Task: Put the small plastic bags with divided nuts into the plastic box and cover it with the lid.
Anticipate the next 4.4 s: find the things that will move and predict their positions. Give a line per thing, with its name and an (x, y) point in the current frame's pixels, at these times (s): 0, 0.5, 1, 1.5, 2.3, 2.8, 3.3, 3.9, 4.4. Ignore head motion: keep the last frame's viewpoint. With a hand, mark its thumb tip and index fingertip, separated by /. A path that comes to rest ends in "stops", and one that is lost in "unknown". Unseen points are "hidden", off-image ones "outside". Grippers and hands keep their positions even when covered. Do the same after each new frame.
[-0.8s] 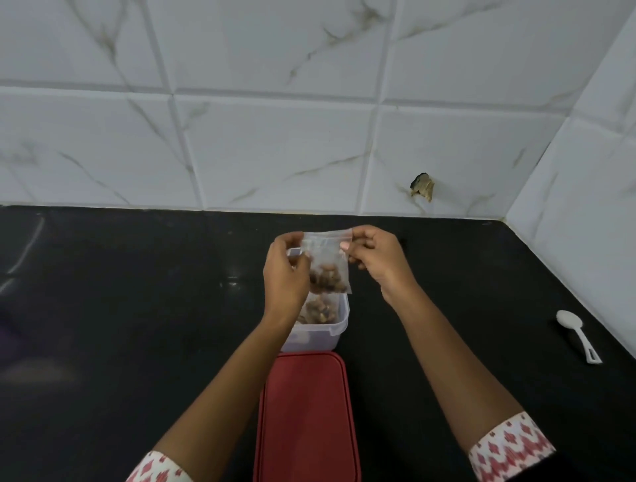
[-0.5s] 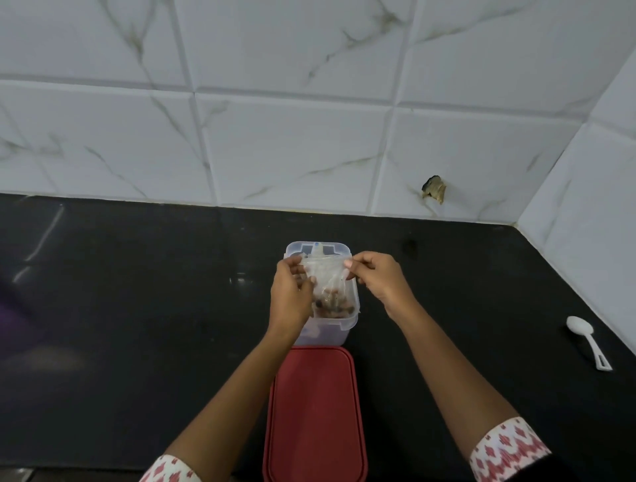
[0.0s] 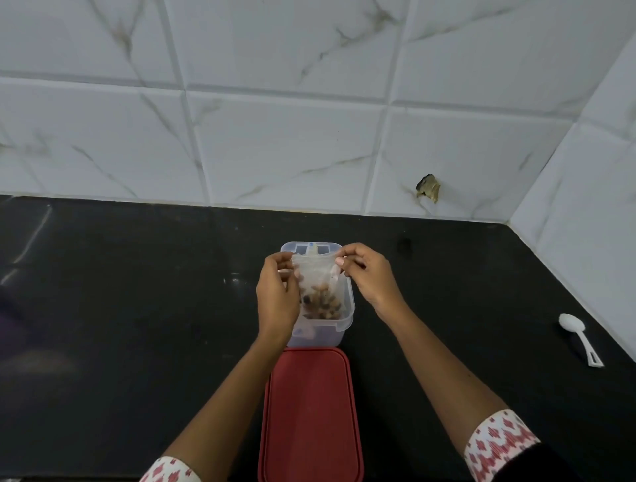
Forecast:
red rectangular plastic lid: (310, 415) (310, 415) (310, 415) (312, 418) (311, 283) (314, 280) (312, 277) (337, 291) (346, 298)
clear plastic box: (315, 297) (315, 297) (315, 297) (315, 297) (315, 297) (315, 297) (314, 325) (337, 342) (344, 353)
left hand: (291, 273)/(290, 253) (320, 287)/(307, 259) (313, 294)/(303, 267) (269, 359)/(264, 343) (246, 284)/(274, 326) (274, 299)/(277, 308) (274, 299)/(282, 302) (302, 315)/(308, 312) (304, 249)/(310, 260)
right hand: (338, 260)/(334, 256) (348, 267)/(345, 261) (336, 287)/(327, 270) (363, 385)/(334, 372) (361, 308)/(350, 296) (354, 287)/(353, 281) (353, 282)/(345, 286) (374, 299)/(361, 293) (371, 252)/(363, 255)

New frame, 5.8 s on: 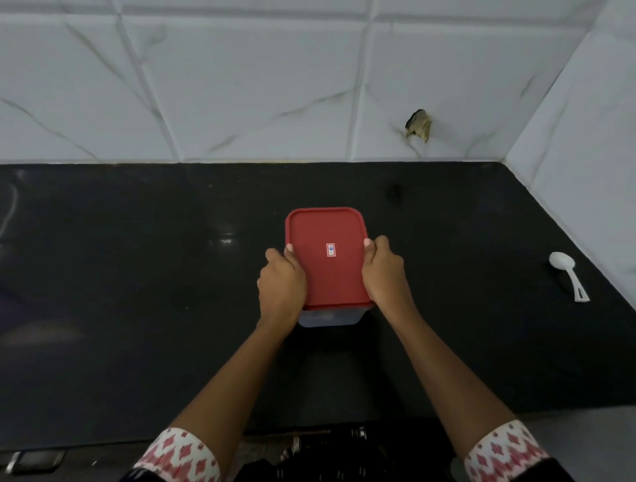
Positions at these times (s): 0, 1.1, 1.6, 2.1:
red rectangular plastic lid: (330, 254) (318, 259) stops
clear plastic box: (333, 309) (314, 304) stops
white plastic spoon: (570, 273) (570, 273) (565, 274) (506, 243)
left hand: (288, 241)/(288, 260) (541, 258)/(529, 243) (549, 270)/(536, 257) (493, 241)/(490, 224)
right hand: (368, 236)/(367, 253) (575, 236)/(556, 232) (577, 271)/(559, 263) (521, 240)/(504, 228)

